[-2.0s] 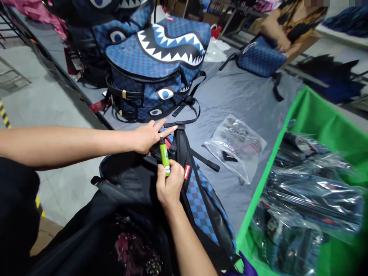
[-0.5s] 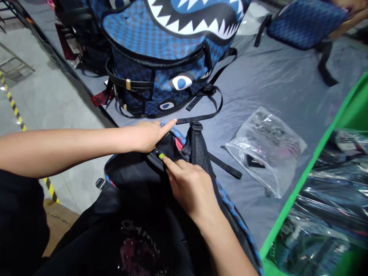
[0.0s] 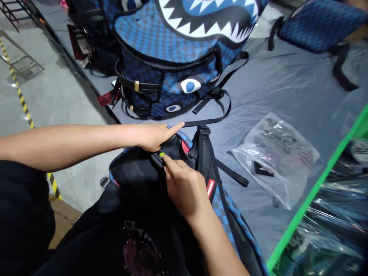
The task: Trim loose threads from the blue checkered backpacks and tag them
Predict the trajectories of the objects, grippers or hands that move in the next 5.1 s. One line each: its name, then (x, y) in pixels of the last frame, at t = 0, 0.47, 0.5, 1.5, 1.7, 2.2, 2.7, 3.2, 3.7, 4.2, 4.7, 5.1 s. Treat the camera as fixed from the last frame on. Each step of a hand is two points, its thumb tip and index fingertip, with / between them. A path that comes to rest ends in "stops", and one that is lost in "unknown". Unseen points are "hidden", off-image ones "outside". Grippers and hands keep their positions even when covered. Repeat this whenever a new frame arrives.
green pen-shaped thread trimmer: (163, 156) (163, 156) (162, 155) (171, 167) (168, 165) (169, 165) (175, 169) (174, 170) (176, 171) (172, 168) (301, 212) (311, 218)
left hand: (159, 147)/(184, 123) (160, 147)/(184, 123) (160, 147)/(184, 123) (159, 147)/(184, 124) (159, 147)/(184, 124) (160, 147)/(184, 124) (160, 146)/(184, 124) (160, 147)/(184, 124) (160, 147)/(184, 124) (161, 147)/(183, 125) (170, 149)/(193, 127) (178, 150)/(202, 130)
right hand: (172, 171)/(163, 156) (170, 168)/(164, 156) (169, 168)/(163, 156) (169, 168)/(163, 159) (170, 168)/(162, 159) (169, 169)/(163, 161) (169, 166)/(166, 158) (170, 168)/(164, 159) (171, 169)/(165, 159) (164, 166)/(160, 156) (292, 203)/(297, 191) (258, 168)/(257, 170)

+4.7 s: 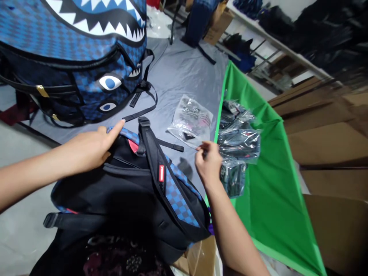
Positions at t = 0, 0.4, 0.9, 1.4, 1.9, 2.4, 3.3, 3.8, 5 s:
green pen-shaped thread trimmer: (205, 154) (204, 155) (203, 157) hidden hidden hidden (188, 221) hidden hidden
blue checkered shark backpack: (129, 188) (138, 184) (148, 199) (140, 196) (134, 191) (138, 190) (142, 204) hidden (189, 61)
blue checkered shark backpack: (78, 42) (78, 42) (78, 42) (78, 42) (78, 42) (78, 42) (78, 42) (78, 42) (82, 26)
small black and pink tag: (189, 136) (187, 136) (180, 152) (142, 148) (124, 162) hidden hidden hidden hidden
left hand: (111, 147)/(124, 120) (120, 145)/(134, 121) (170, 153)/(173, 141) (121, 164)/(125, 151) (113, 168)/(117, 162) (107, 165)/(99, 147) (118, 163)/(115, 151) unknown
right hand: (200, 151)/(200, 142) (187, 137)/(188, 139) (186, 152)/(185, 149) (154, 149)/(151, 148) (137, 163)/(135, 167) (133, 157)/(129, 160) (179, 220)/(170, 210) unknown

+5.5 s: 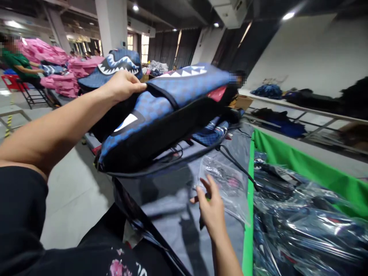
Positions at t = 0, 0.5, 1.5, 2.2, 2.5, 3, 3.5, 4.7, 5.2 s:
green pen-shaped thread trimmer: hidden hidden (156, 223) (172, 239) (200, 220) (192, 204) (192, 202) stops
blue checkered shark backpack: (167, 115) (141, 209) (152, 180) (154, 182) (157, 178) (155, 175) (155, 172) stops
left hand: (143, 86)/(138, 94) (106, 163)/(108, 162) (137, 235)/(145, 218) (182, 184)/(176, 175) (170, 198)/(172, 190) (172, 196)/(168, 195) (172, 196)/(168, 195) (172, 195)/(168, 193) (172, 196)/(169, 192)
right hand: (198, 185)/(206, 175) (188, 209)/(196, 205) (146, 213)/(154, 194) (168, 225)/(173, 216) (182, 203)/(183, 203) (178, 193)/(176, 198) stops

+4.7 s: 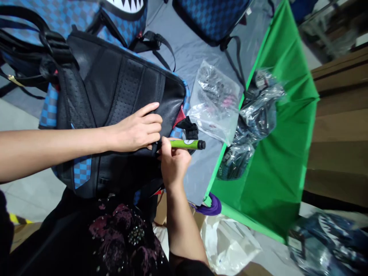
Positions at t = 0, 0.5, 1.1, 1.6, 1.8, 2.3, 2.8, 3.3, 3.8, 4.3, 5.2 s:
green pen-shaped thread trimmer: (184, 143) (185, 143) (169, 165) (185, 238) (166, 191) (153, 197) (163, 168) (158, 154) (149, 151) stops
blue checkered shark backpack: (115, 115) (117, 119) (119, 135) (126, 219) (127, 204) (130, 187) (132, 184) (127, 174) (124, 170) (121, 171) (118, 170)
left hand: (158, 143)/(151, 139) (158, 144)/(153, 138) (148, 138)/(154, 131) (149, 184)/(141, 165) (138, 159)/(141, 152) (140, 141)/(172, 98) (139, 132)/(171, 106) (138, 127)/(158, 94) (138, 124)/(155, 97) (139, 123)/(154, 99) (136, 112)/(150, 99)
right hand: (166, 136)/(161, 144) (165, 137)/(161, 145) (161, 154)/(166, 140) (164, 204)/(152, 204) (150, 172)/(142, 162) (133, 187)/(129, 172) (145, 167)/(142, 157) (149, 158)/(140, 153) (143, 154)/(134, 153) (143, 154)/(137, 152) (139, 150)/(135, 146)

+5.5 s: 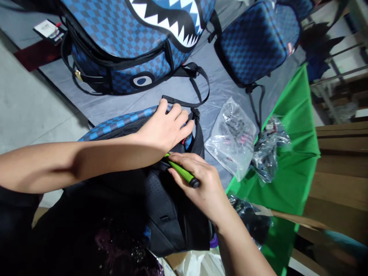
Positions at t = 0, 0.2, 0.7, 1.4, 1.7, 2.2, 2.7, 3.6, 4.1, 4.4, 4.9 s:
green pen-shaped thread trimmer: (182, 171) (183, 171) (178, 169) (177, 167) (176, 167) (179, 172) (178, 174) (157, 164) (149, 161) (138, 153) (140, 150)
blue checkered shark backpack: (144, 179) (144, 179) (144, 177) (144, 178) (143, 180) (147, 185) (148, 187) (152, 190) (151, 184) stops
left hand: (179, 131)/(191, 121) (175, 141)/(191, 125) (179, 130)/(189, 120) (175, 130)/(187, 121) (174, 132)/(188, 123) (174, 132)/(188, 123) (172, 133)/(187, 122) (134, 135)/(167, 110) (130, 131)/(151, 93) stops
right hand: (174, 168)/(166, 160) (175, 170)/(164, 162) (174, 169)/(163, 160) (169, 166)/(167, 158) (167, 163)/(167, 156) (168, 164)/(168, 161) (166, 162)/(165, 159) (148, 162)/(146, 156) (142, 161)/(142, 148) (133, 153)/(131, 141) (136, 152)/(136, 143)

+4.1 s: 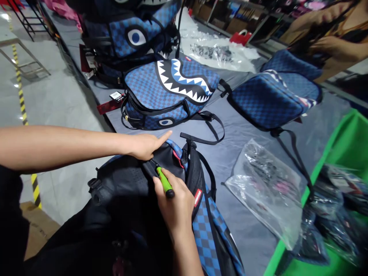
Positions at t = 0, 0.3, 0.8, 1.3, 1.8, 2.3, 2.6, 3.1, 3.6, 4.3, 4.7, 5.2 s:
green pen-shaped thread trimmer: (164, 182) (156, 173) (158, 171) (161, 172) (160, 170) (169, 175) (163, 171) (162, 173) (163, 173) (161, 172) (161, 169) (171, 173)
blue checkered shark backpack: (164, 207) (164, 206) (163, 204) (161, 204) (162, 201) stops
right hand: (158, 180)/(160, 170) (153, 172)/(153, 163) (155, 171)/(155, 165) (158, 172)/(153, 161) (155, 170)/(153, 161) (161, 173)/(159, 166) (159, 172)/(157, 165) (160, 173)/(156, 163) (159, 171)/(155, 163) (158, 171)/(154, 163) (160, 172)/(156, 163) (165, 171)/(162, 165)

